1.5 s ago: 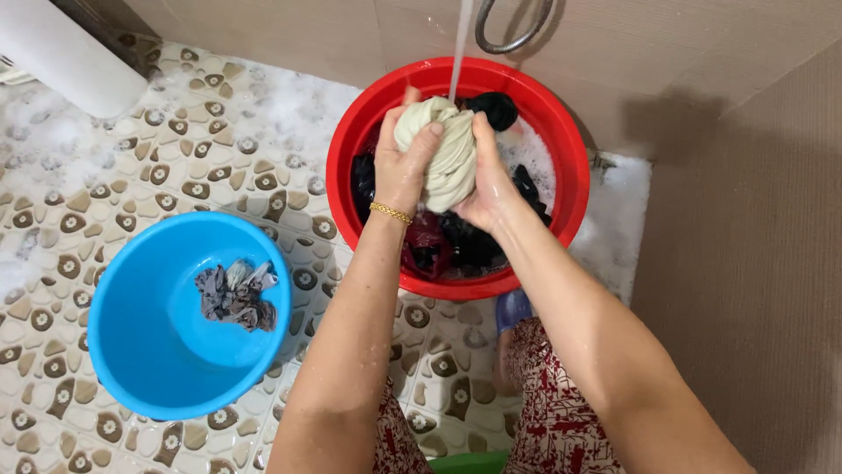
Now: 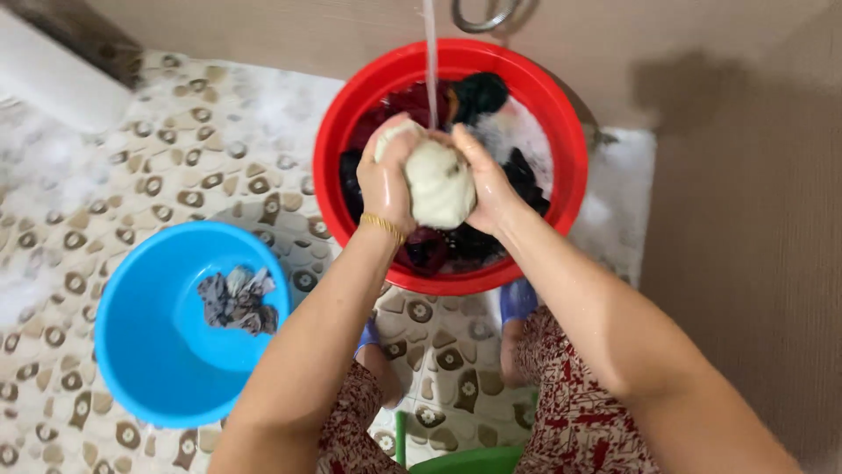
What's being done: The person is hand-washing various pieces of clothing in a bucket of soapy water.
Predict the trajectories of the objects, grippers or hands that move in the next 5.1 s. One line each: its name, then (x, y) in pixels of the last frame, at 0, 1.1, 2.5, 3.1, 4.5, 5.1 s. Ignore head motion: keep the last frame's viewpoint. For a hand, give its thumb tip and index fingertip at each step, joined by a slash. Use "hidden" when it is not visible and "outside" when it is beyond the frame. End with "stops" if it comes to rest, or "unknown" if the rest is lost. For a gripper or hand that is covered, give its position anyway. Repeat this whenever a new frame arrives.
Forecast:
pale cream-green garment: (437, 180) (457, 255) hidden (210, 251) stops
navy blue bra: hidden (383, 157) (383, 157) (384, 143) (414, 178) (409, 186)
left hand: (411, 141)/(414, 133) (478, 277)/(501, 276) (292, 226)/(284, 196) (384, 163)/(370, 151) (380, 207)/(389, 178) (411, 163)/(394, 193)
right hand: (459, 130)/(424, 139) (500, 169)/(458, 188) (470, 169)/(469, 158) (432, 223)/(430, 204) (420, 208)/(418, 176) (433, 188)/(429, 185)

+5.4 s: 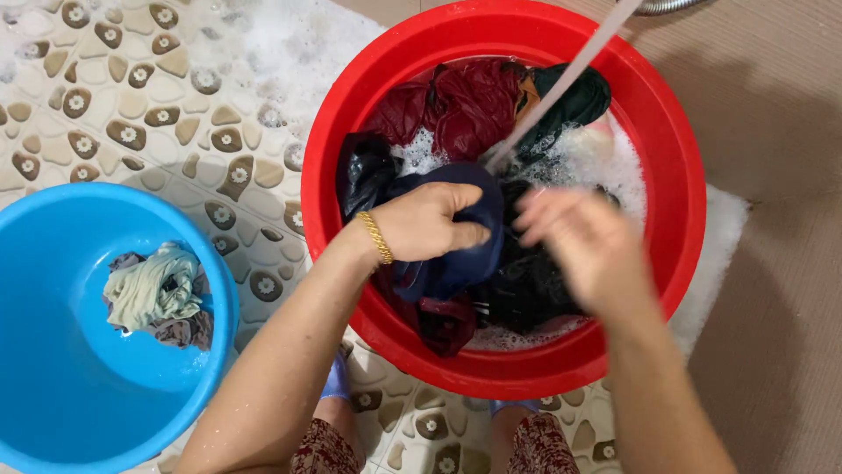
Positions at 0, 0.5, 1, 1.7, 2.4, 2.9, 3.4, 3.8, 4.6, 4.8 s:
navy blue bra: (454, 237) (480, 236) (458, 249) (453, 234) (455, 259) (439, 243) (450, 240) (440, 240) (451, 172) (449, 146)
left hand: (484, 232)/(470, 224) (432, 209)/(436, 194) (436, 196)/(429, 201) (432, 171)/(449, 176) (446, 220)/(437, 209) (433, 171)/(451, 174) (439, 175)/(447, 177) (438, 183)/(437, 176) (392, 100)/(397, 109) (379, 111)/(408, 180)
right hand: (530, 226)/(518, 209) (508, 204)/(508, 195) (472, 205)/(476, 200) (453, 162)/(460, 165) (462, 207)/(468, 197) (441, 186)/(447, 194) (455, 154)/(465, 162) (446, 179)/(455, 181) (458, 147)/(474, 120) (443, 141)/(468, 117)

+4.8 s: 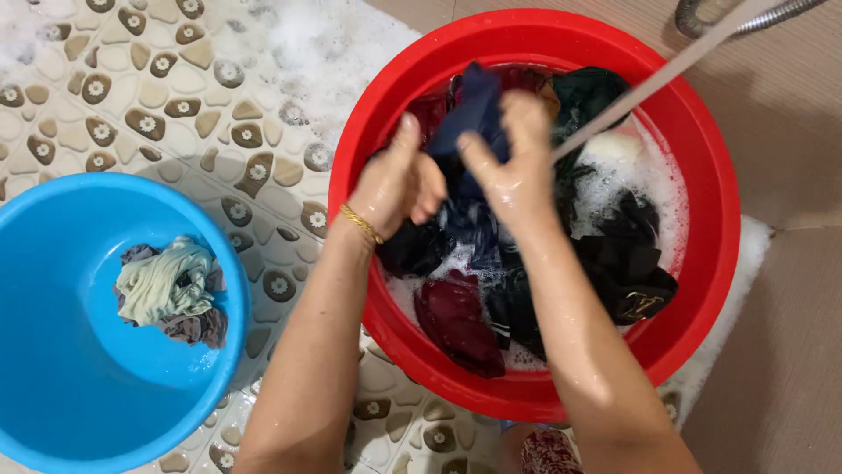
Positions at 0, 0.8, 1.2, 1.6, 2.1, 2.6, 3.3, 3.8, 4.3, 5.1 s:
navy blue bra: (470, 151) (464, 193) (453, 190) (451, 185) (452, 197) (461, 206) (450, 178) (453, 175) (467, 179) (445, 176)
left hand: (399, 112)/(424, 184) (397, 146)/(488, 145) (459, 170)/(472, 160) (451, 161)/(466, 169) (455, 176)/(462, 177) (450, 173)/(466, 193) (444, 149)/(450, 151) (465, 165)/(447, 184) (477, 171)/(469, 166) (457, 160)/(473, 175)
right hand: (463, 146)/(490, 122) (438, 238)/(465, 202) (458, 202)/(479, 199) (469, 181)/(487, 181) (478, 163)/(473, 172) (457, 204)/(474, 204) (458, 218)/(470, 191) (493, 154)/(490, 175) (496, 156)/(505, 149) (468, 170)/(471, 174)

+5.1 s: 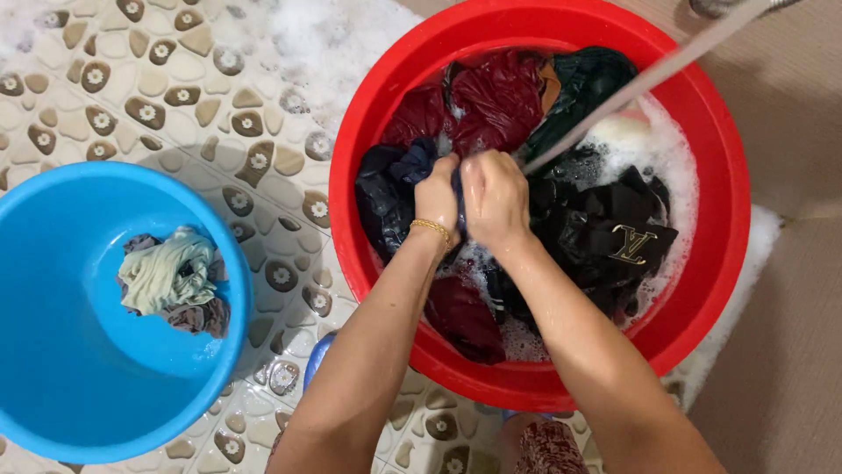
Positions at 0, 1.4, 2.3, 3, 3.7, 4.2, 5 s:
navy blue bra: (441, 174) (444, 162) (472, 168) (442, 130) (424, 128) (450, 141) (449, 145)
left hand: (453, 157)/(470, 172) (474, 140)/(480, 153) (472, 155)/(461, 151) (459, 156)/(467, 141) (464, 145)/(456, 133) (477, 157)/(472, 180) (472, 152)/(492, 150)
right hand: (464, 167)/(468, 171) (455, 199)/(464, 182) (484, 156)/(497, 140) (455, 163)/(476, 157) (498, 132)/(491, 143) (470, 199)/(477, 196) (515, 141)/(511, 143)

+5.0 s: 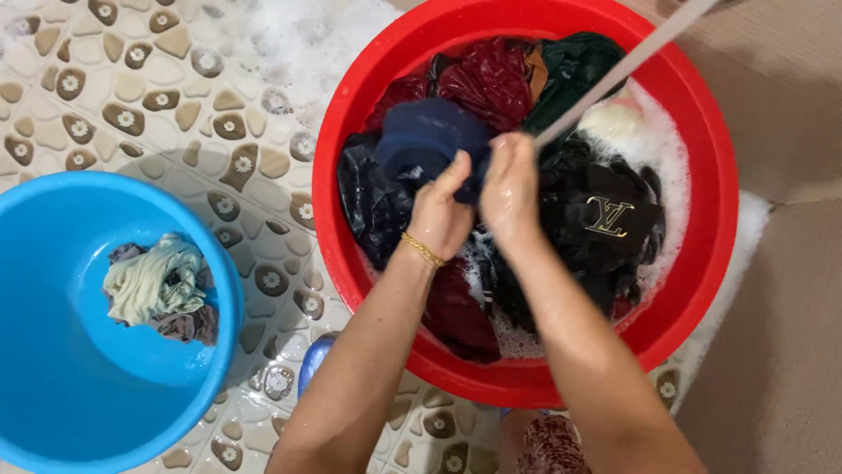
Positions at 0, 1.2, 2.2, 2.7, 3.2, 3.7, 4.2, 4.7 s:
navy blue bra: (437, 145) (561, 208) (563, 164) (547, 188) (453, 169) (421, 163) (463, 163) (499, 233)
left hand: (459, 151)/(480, 148) (474, 163)/(449, 141) (456, 114)/(520, 108) (453, 111)/(503, 109) (424, 126)/(422, 85) (357, 66)/(381, 50) (384, 58)/(404, 73) (510, 120)/(493, 132)
right hand: (503, 140)/(500, 141) (564, 126)/(562, 93) (595, 98)/(598, 60) (570, 106)/(549, 90) (486, 126)/(465, 114) (457, 147)/(442, 114) (456, 89)/(492, 88) (477, 84)/(437, 114)

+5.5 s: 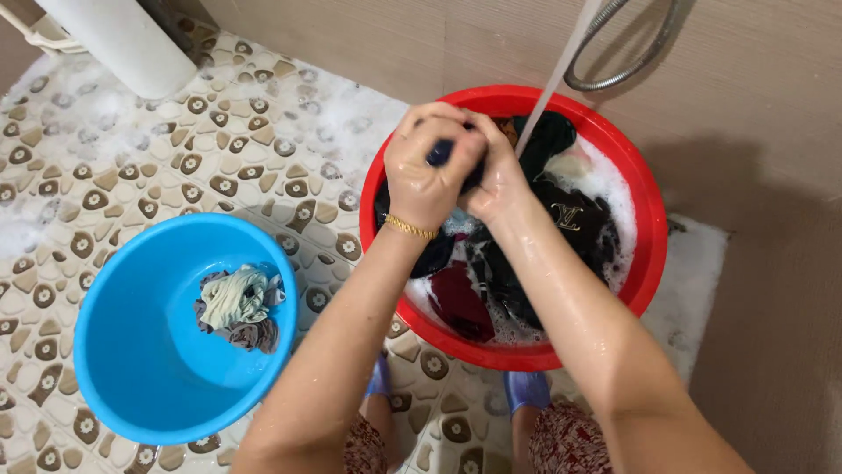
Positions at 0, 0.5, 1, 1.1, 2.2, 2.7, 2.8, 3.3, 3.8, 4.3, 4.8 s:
navy blue bra: (455, 158) (452, 229) (443, 270) (448, 266) (205, 297) stops
grey-blue garment: (434, 199) (434, 199) (434, 199) (434, 199) (452, 194) (466, 161) (460, 151) (461, 193) (455, 196) (453, 187) (458, 187)
left hand: (478, 136)/(461, 136) (501, 324)/(489, 312) (486, 328)/(481, 323) (489, 324)/(484, 318) (452, 216)/(452, 206) (471, 116)/(478, 125) (460, 91)/(470, 96) (424, 161)/(414, 148) (450, 214)/(445, 214) (416, 175)/(410, 149) (439, 202)/(445, 198)
right hand: (477, 103)/(450, 112) (432, 227)/(403, 219) (428, 268)/(418, 272) (430, 261)/(421, 266) (509, 305)/(513, 299) (470, 228)/(486, 193) (466, 227)/(478, 198) (500, 173)/(510, 168) (508, 239)/(506, 226) (515, 172)/(510, 172) (519, 178)/(531, 163)

